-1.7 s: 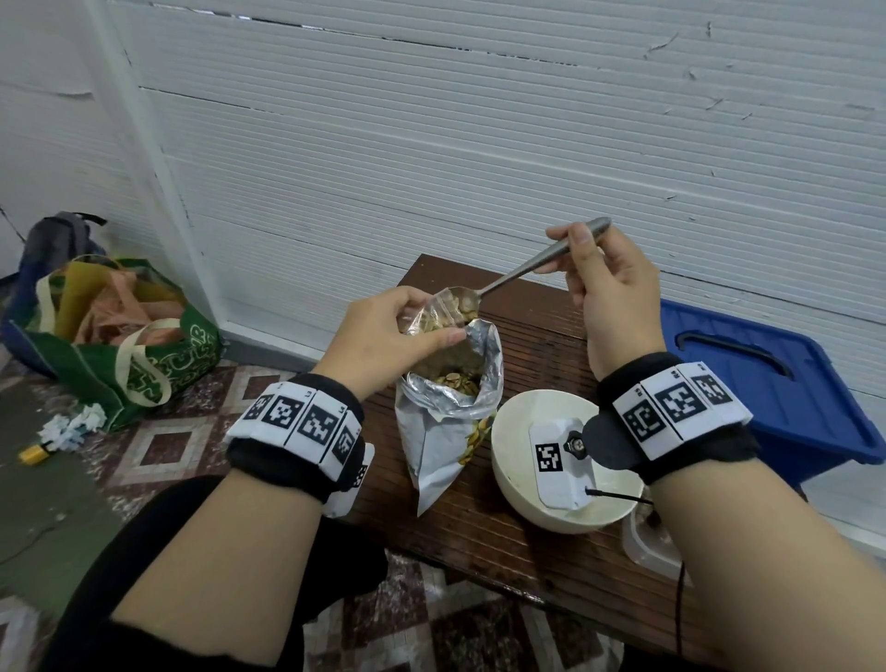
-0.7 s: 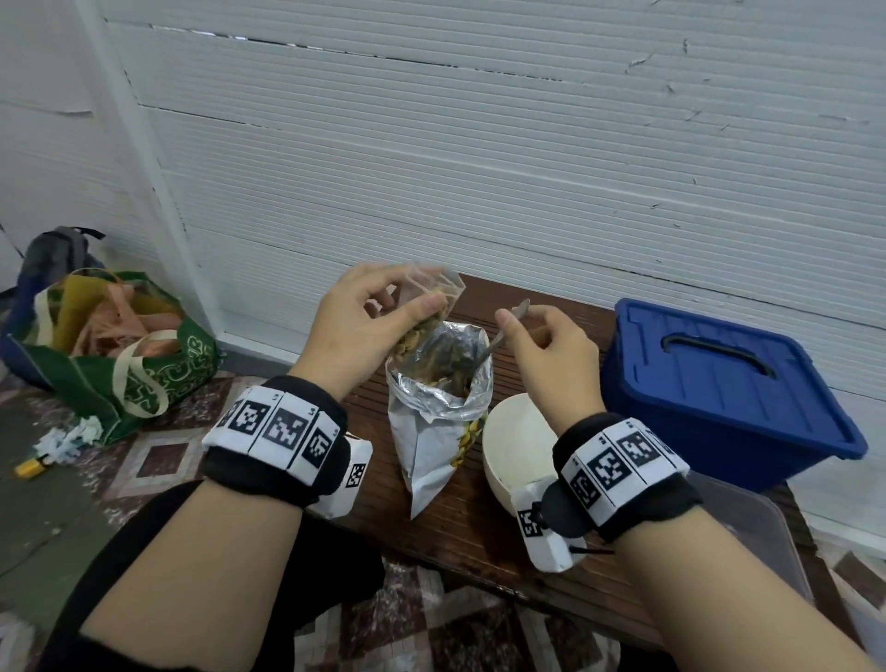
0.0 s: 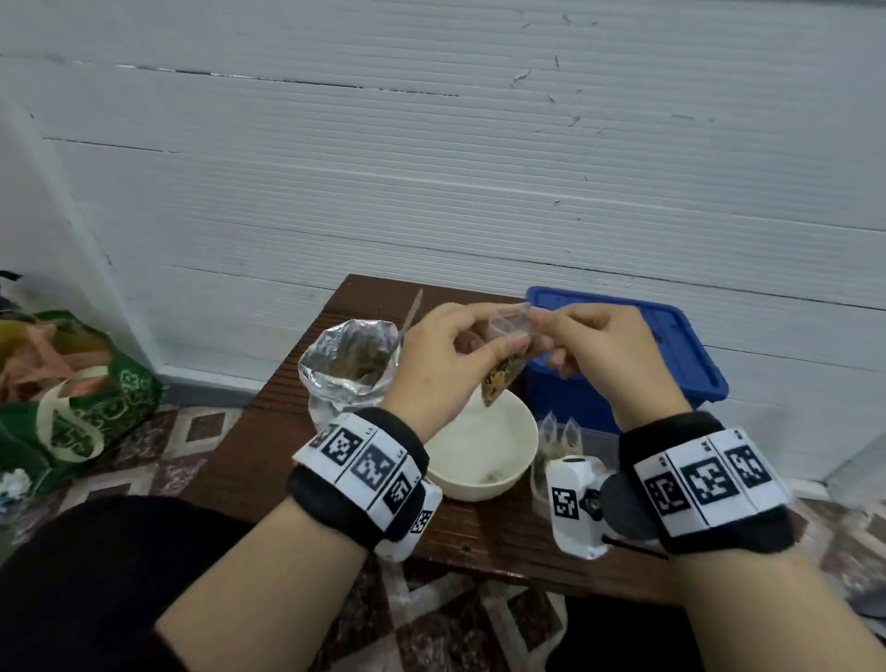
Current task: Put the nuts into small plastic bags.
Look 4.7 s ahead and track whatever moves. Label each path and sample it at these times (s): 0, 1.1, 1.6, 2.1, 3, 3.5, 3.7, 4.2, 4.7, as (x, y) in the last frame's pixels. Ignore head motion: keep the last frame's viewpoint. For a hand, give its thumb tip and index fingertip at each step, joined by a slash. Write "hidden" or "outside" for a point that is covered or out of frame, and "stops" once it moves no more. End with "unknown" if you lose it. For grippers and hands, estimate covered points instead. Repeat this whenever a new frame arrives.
small clear plastic bag: (505, 353) (614, 465) (616, 479) (616, 479) (616, 479) (616, 479) (616, 479) (616, 479) hidden
small clear plastic bag: hidden hidden (478, 433) (484, 397) (507, 385) (515, 398) (515, 396) (512, 391) (453, 333)
left hand: (520, 342)/(520, 306) (492, 448)/(475, 418) (482, 414)/(468, 431) (482, 380)/(488, 391) (471, 373)/(469, 367) (553, 440)/(540, 364) (555, 433)/(538, 374) (543, 410)/(533, 383) (482, 359)/(465, 312)
right hand: (529, 311)/(527, 345) (602, 421)/(604, 452) (598, 390)/(603, 404) (540, 392)/(538, 387) (543, 388)/(542, 391) (538, 390)/(538, 391) (544, 376)/(534, 391) (545, 381)/(537, 389) (505, 343)/(500, 355)

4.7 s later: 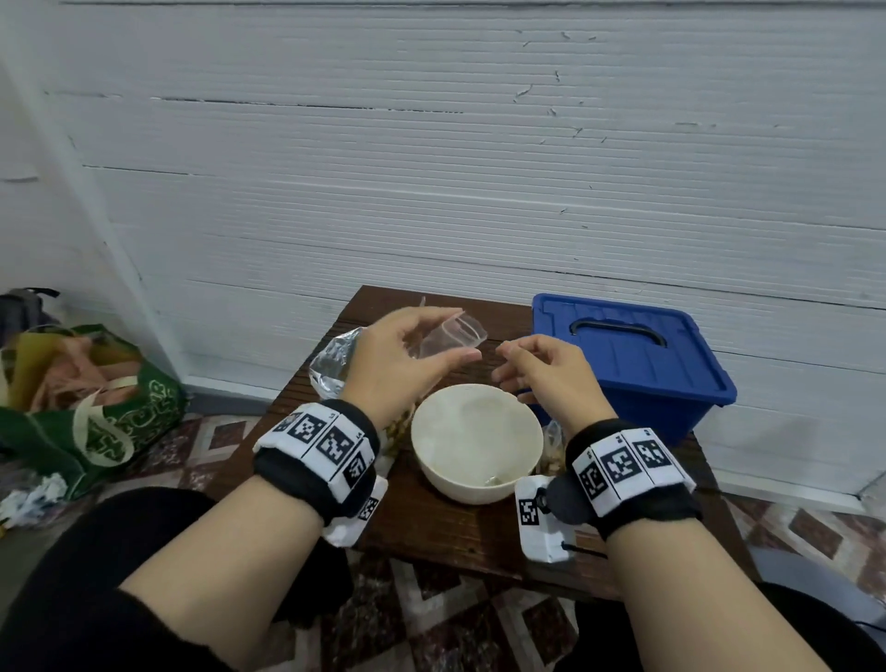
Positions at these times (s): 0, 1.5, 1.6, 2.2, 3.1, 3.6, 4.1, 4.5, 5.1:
metal spoon: (421, 303) (329, 324) (335, 327) (373, 322) (368, 294) (337, 262) (314, 314) (323, 327) (350, 333)
small clear plastic bag: (448, 337) (340, 335) (338, 335) (321, 326) (348, 341) (335, 319) stops
left hand: (476, 361)/(461, 317) (366, 349)/(353, 322) (367, 347)/(353, 321) (353, 338)/(340, 309) (376, 359)/(366, 322) (362, 329)/(347, 316) (344, 319)/(345, 320) stops
right hand: (502, 346)/(497, 358) (393, 327)/(391, 342) (401, 329)/(395, 347) (467, 298)/(449, 309) (451, 270)/(431, 284) (433, 239)/(417, 247) (386, 313)/(378, 322) (381, 334)/(382, 348) (427, 314)/(411, 331)

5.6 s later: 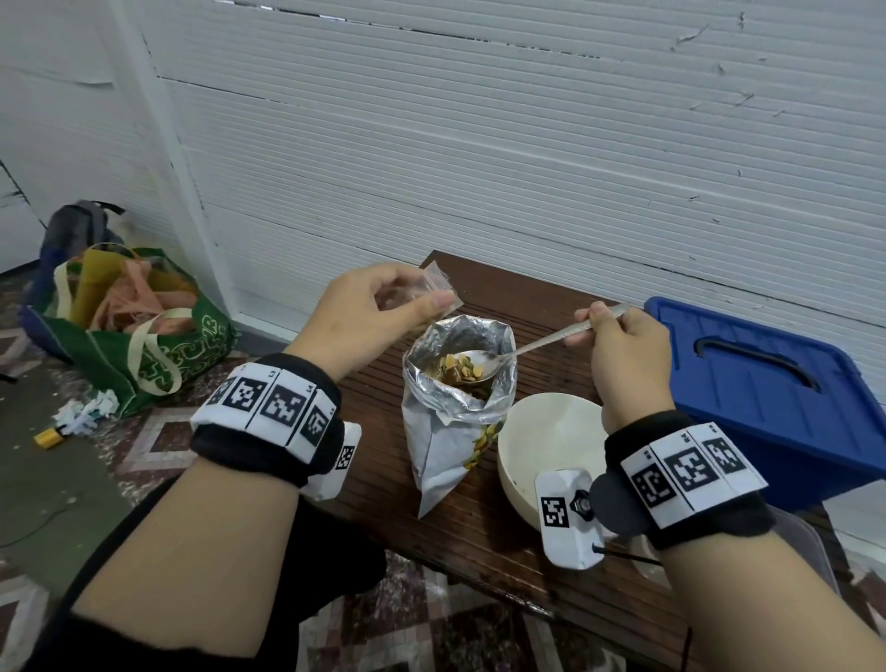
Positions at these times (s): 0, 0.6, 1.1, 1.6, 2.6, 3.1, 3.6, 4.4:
metal spoon: (533, 345) (548, 294) (558, 245) (487, 352) (523, 357) (565, 301) (537, 294) (559, 242)
small clear plastic bag: (422, 292) (453, 323) (418, 291) (434, 314) (425, 304) (437, 322) (443, 321) (425, 293)
left hand: (453, 304)/(436, 290) (480, 351)/(469, 304) (450, 298)/(437, 291) (454, 311)/(455, 314) (456, 307)/(445, 304) (469, 349)/(457, 313) (477, 350)/(467, 312) (460, 318)/(445, 288)
right hand: (601, 307)/(572, 322) (622, 244)/(588, 256) (633, 207)/(603, 216) (491, 346)/(481, 359) (584, 315)/(560, 326) (645, 261)/(608, 277) (602, 248)/(571, 269) (637, 199)/(608, 214)

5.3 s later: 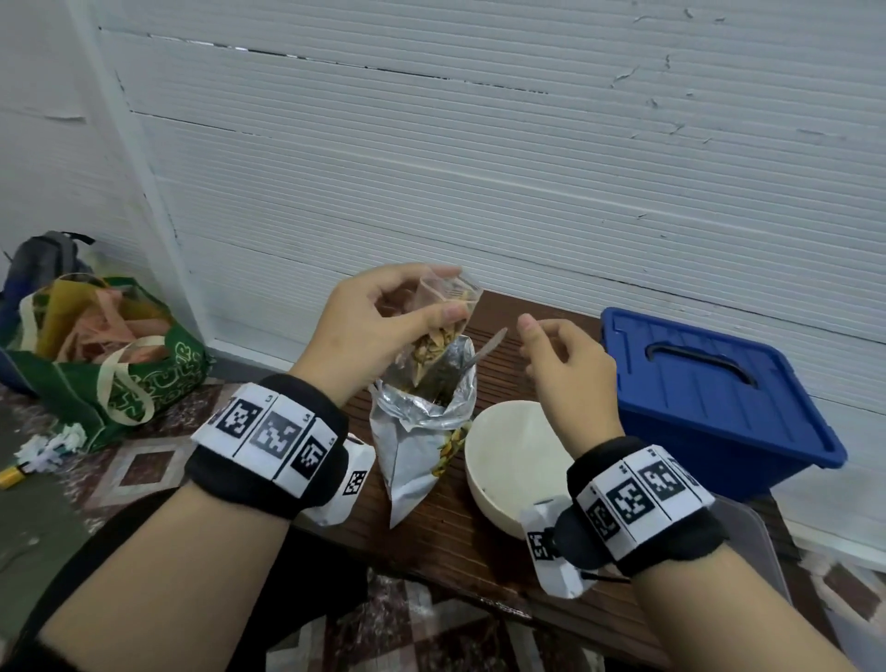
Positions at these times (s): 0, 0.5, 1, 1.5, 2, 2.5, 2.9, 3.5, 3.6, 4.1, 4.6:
small clear plastic bag: (435, 326) (627, 404) (746, 493) (710, 533) (706, 518) stops
small clear plastic bag: hidden hidden hidden hidden (554, 470) (618, 397) (618, 407) (631, 417) (629, 412) (627, 421) (622, 422)
left hand: (464, 315)/(461, 277) (651, 403)/(651, 349) (617, 436)/(605, 414) (562, 498)/(549, 456) (553, 448)/(545, 454) (584, 382)/(582, 373) (589, 391)/(571, 380) (690, 469)/(672, 399) (686, 455)/(671, 390) (690, 470)/(667, 402) (677, 465)/(656, 407)
right hand: (527, 316)/(519, 336) (656, 357)/(648, 388) (766, 456)/(758, 482) (712, 494)/(716, 518) (737, 464)/(737, 480) (650, 396)/(636, 419) (648, 418)/(654, 435) (667, 389)/(643, 425) (662, 398)/(646, 426) (649, 424)/(652, 409) (651, 420)/(663, 396)

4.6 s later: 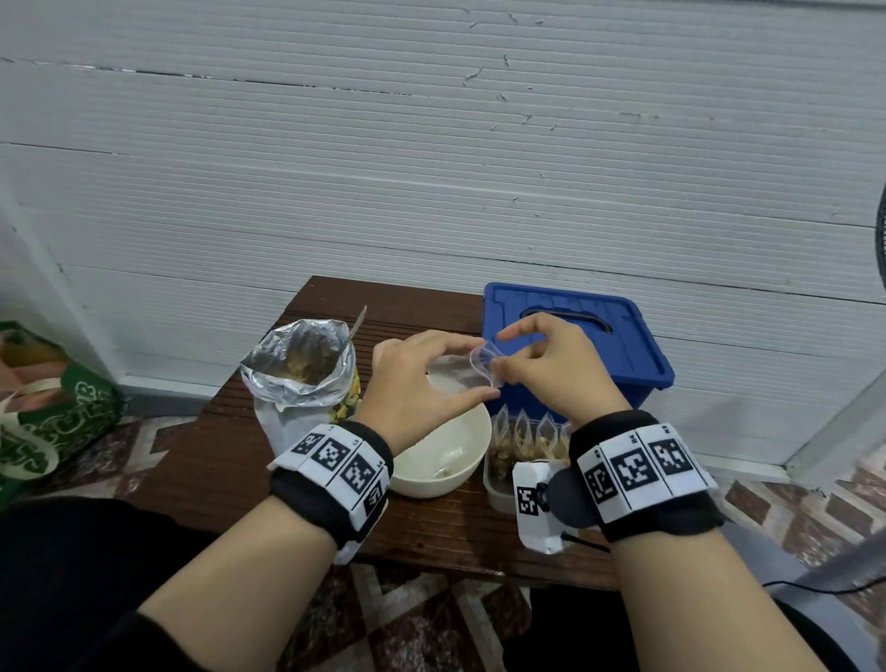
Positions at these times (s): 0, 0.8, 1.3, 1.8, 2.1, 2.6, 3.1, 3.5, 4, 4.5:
metal spoon: (353, 333) (351, 328) (349, 325) (321, 332) (325, 347) (351, 347) (380, 310) (384, 298) (372, 299) (347, 298)
small clear plastic bag: (465, 369) (326, 293) (260, 319) (281, 334) (279, 334) (271, 329) (265, 335) (269, 333) (280, 338) (286, 334)
left hand: (503, 394)/(489, 351) (357, 310)/(338, 261) (290, 332)/(277, 311) (310, 350)/(295, 316) (307, 347)/(292, 313) (302, 341)/(289, 305) (291, 354)/(283, 317) (296, 355)/(286, 314) (315, 358)/(309, 322) (319, 342)/(316, 323)
right hand: (493, 364)/(500, 341) (427, 311)/(424, 325) (338, 325)/(352, 326) (340, 305)/(334, 310) (346, 317)/(337, 327) (390, 308)/(374, 319) (437, 266)/(418, 273) (439, 252)/(418, 259) (419, 254)/(400, 263) (387, 255)/(368, 267)

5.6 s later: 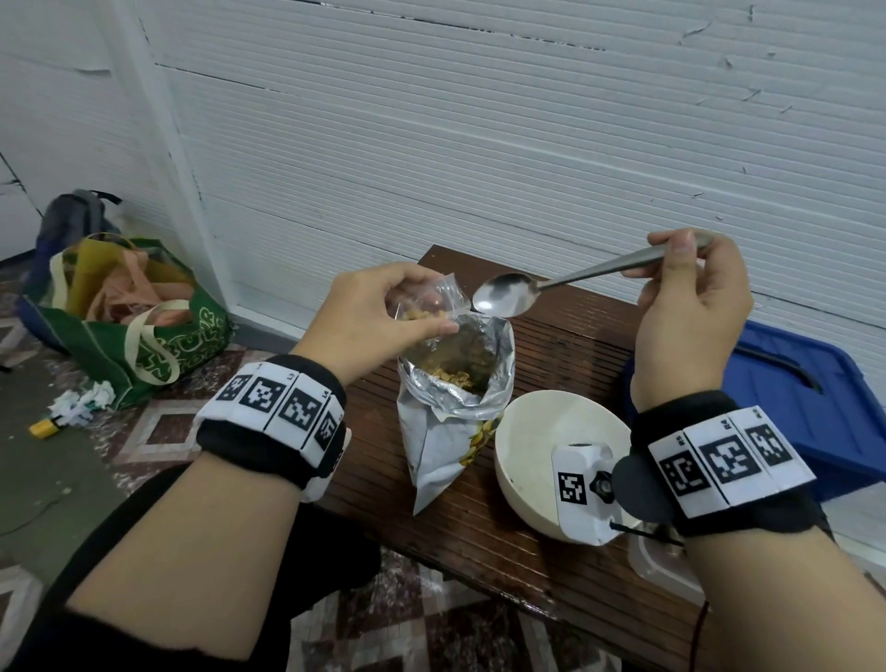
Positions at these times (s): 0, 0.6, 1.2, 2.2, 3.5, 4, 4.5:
metal spoon: (588, 272) (493, 351) (512, 358) (564, 304) (525, 312) (514, 298) (554, 241)
small clear plastic bag: (431, 303) (436, 313) (436, 312) (437, 330) (447, 337) (446, 329) (418, 290)
left hand: (458, 335)/(446, 283) (463, 344)/(453, 298) (464, 341)/(453, 294) (466, 364)/(457, 306) (483, 377)/(461, 322) (493, 361)/(469, 321) (468, 305)/(438, 286)
right hand: (686, 235)/(655, 244) (504, 325)/(489, 332) (563, 316)/(536, 328) (647, 256)/(611, 266) (598, 269)/(565, 280) (573, 256)/(544, 268) (648, 197)/(617, 206)

